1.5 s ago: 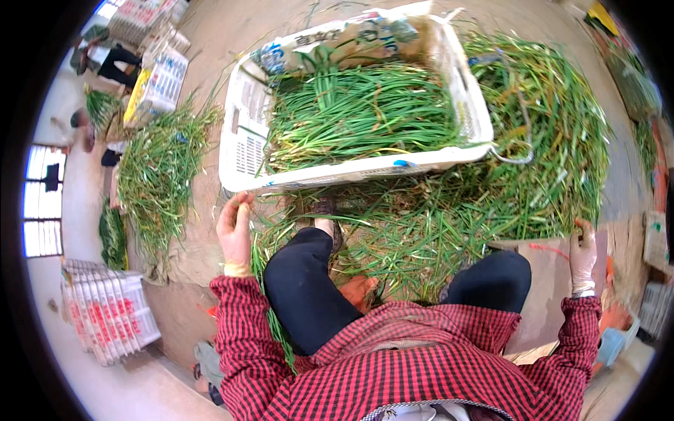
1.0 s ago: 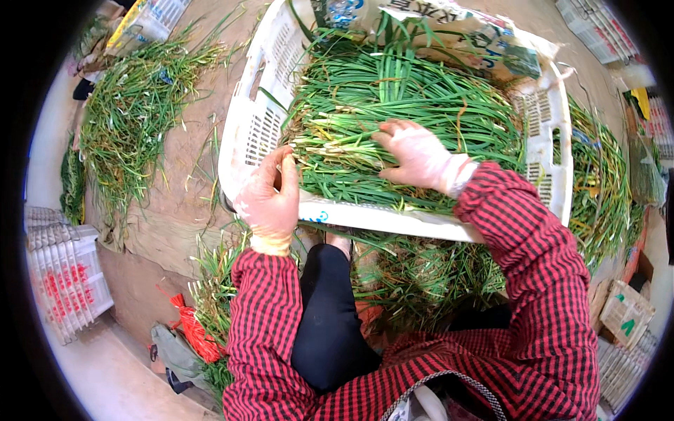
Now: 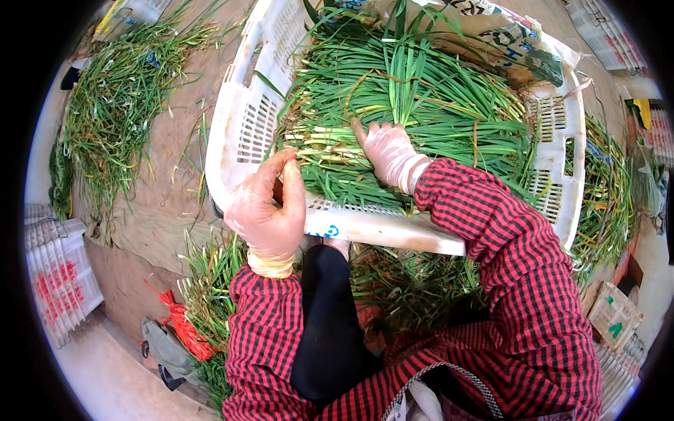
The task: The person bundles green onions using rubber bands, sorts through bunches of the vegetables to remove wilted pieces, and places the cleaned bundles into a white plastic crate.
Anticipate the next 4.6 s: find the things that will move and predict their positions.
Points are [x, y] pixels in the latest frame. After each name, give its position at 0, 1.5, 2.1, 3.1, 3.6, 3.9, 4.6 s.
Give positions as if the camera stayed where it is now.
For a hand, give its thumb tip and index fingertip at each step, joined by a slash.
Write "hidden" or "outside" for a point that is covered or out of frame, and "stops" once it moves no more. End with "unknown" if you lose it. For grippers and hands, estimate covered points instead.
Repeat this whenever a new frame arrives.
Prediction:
bunch of green onions: [374, 147] [414, 175] [393, 170] outside outside [404, 411] [420, 380]
single green onion stalk: [403, 79] [426, 88] [528, 135] outside outside hidden [542, 342]
left hand: [290, 164]/[289, 153] [453, 190]/[453, 143] [422, 155]/[415, 121] outside outside outside outside/[466, 394]
right hand: [383, 159]/[361, 119] [456, 128]/[456, 118] [557, 167]/[540, 173] unknown

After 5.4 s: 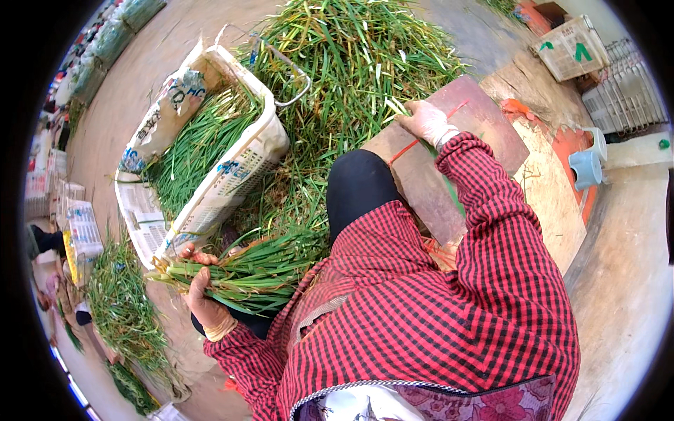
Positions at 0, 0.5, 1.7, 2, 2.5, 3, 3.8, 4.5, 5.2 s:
bunch of green onions: [247, 274] [138, 270] [302, 200] [300, 192] [279, 246] [219, 283] [232, 318] [236, 312] [245, 308]
left hand: [203, 272]/[189, 244] [101, 264]/[87, 227] [284, 196]/[300, 183] [297, 188]/[325, 178] [275, 234]/[280, 224] [256, 338]/[256, 314] [268, 368]/[263, 348] [269, 367]/[269, 350] [275, 366]/[278, 352]
right hand: [396, 113]/[406, 107] [195, 304]/[140, 238] [278, 208]/[316, 196] [319, 191]/[333, 176] [292, 231]/[299, 230] [193, 180]/[192, 182] [265, 158]/[268, 144] [239, 171]/[240, 165] [249, 250]/[248, 240]

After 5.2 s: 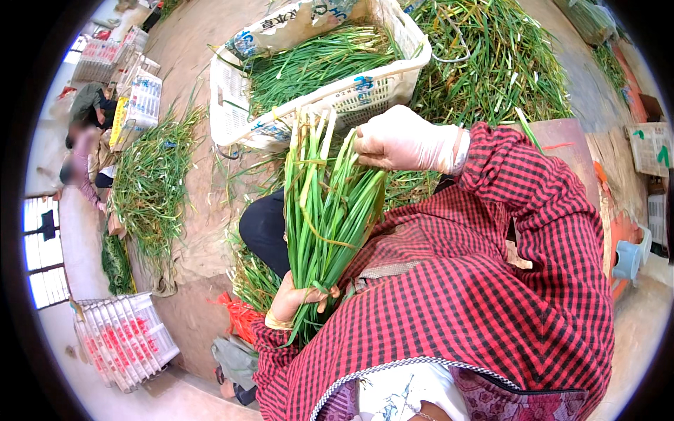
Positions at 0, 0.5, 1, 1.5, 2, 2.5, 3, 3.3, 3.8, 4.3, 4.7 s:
bunch of green onions: [324, 216] [291, 215] [295, 218] [290, 209] [297, 212] [288, 222] [285, 210] [299, 213] [289, 209] [294, 210] [317, 210]
left hand: [324, 291]/[331, 278] [298, 281]/[316, 281] [312, 288]/[320, 270] [298, 286]/[316, 283] [307, 289]/[324, 285] [292, 296]/[306, 297] [292, 286]/[313, 285] [310, 286]/[325, 282] [311, 272]/[321, 264] [319, 267]/[328, 263] [337, 265]/[335, 248]
right hand: [368, 158]/[372, 148] [378, 125]/[377, 99] [367, 105]/[365, 97] [335, 159]/[331, 141] [355, 155]/[353, 146] [419, 103]/[418, 94] [343, 222]/[341, 215] [339, 143]/[338, 133] [368, 217]/[363, 208] [357, 228]/[358, 219] [313, 160]/[322, 130]

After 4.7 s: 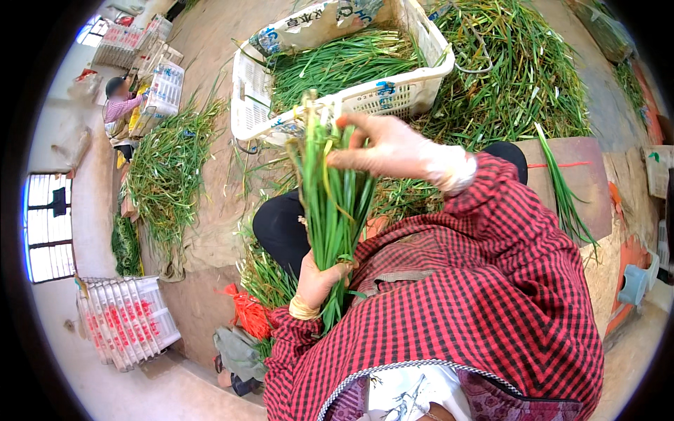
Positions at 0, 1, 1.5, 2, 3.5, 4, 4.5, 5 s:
bunch of green onions: [332, 210] [349, 211] [329, 188] [324, 205] [329, 203] [342, 206] [349, 199] [328, 157]
left hand: [347, 266]/[346, 249] [338, 264]/[328, 225] [298, 244]/[289, 207] [290, 256]/[285, 220] [311, 256]/[300, 218] [324, 255]/[313, 219] [325, 244]/[320, 204] [290, 219]/[283, 179]
right hand: [333, 161]/[343, 132] [364, 158]/[367, 148] [410, 107]/[398, 113] [363, 175]/[365, 152] [358, 149]/[360, 138] [356, 147]/[353, 151] [373, 120]/[368, 128] [438, 62]/[430, 67]

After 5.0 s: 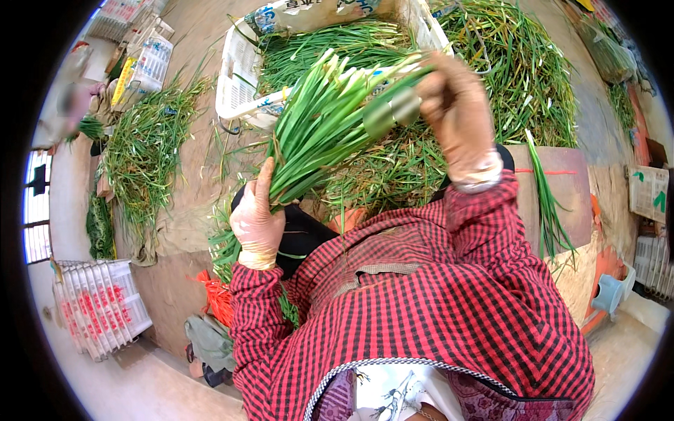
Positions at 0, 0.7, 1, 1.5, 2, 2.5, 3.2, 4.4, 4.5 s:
bunch of green onions: [316, 142] [312, 179] [312, 186] [311, 186] [322, 188] [312, 187] [316, 192] [317, 199] [318, 198]
left hand: [270, 205]/[267, 161] [273, 231]/[262, 202] [279, 234]/[268, 205] [279, 237]/[262, 207] [289, 237]/[276, 208] [281, 238]/[262, 212] [283, 240]/[263, 217] [287, 246]/[283, 206] [289, 246]/[286, 204]
right hand: [449, 56]/[438, 60] [339, 114]/[349, 111] [326, 125]/[335, 134] [365, 87]/[362, 96] [325, 126]/[333, 134] [461, 41]/[454, 44] [392, 113]/[391, 121] [357, 208]/[356, 197] [348, 217]/[348, 206]

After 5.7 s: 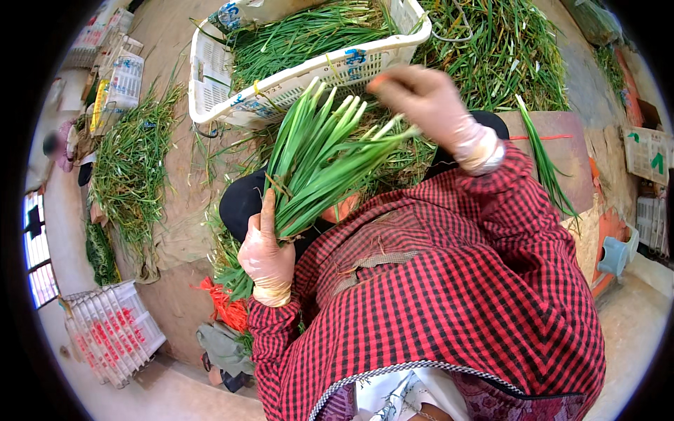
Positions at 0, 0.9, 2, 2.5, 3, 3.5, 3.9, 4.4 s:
bunch of green onions: [314, 174] [320, 175] [303, 175] [303, 178] [296, 162] [303, 152] [360, 129] [435, 77]
left hand: [283, 229]/[269, 189] [286, 236]/[275, 194] [304, 250]/[308, 238] [314, 244]/[316, 227] [313, 233]/[318, 220] [305, 229]/[318, 223] [347, 216]/[372, 215] [239, 81]/[274, 57]
right hand: [379, 89]/[378, 86] [392, 143]/[387, 129] [444, 79]/[442, 72] [314, 166]/[312, 156] [362, 169]/[364, 177] [389, 139]/[387, 149] [378, 154]/[322, 156] [443, 95]/[391, 96]

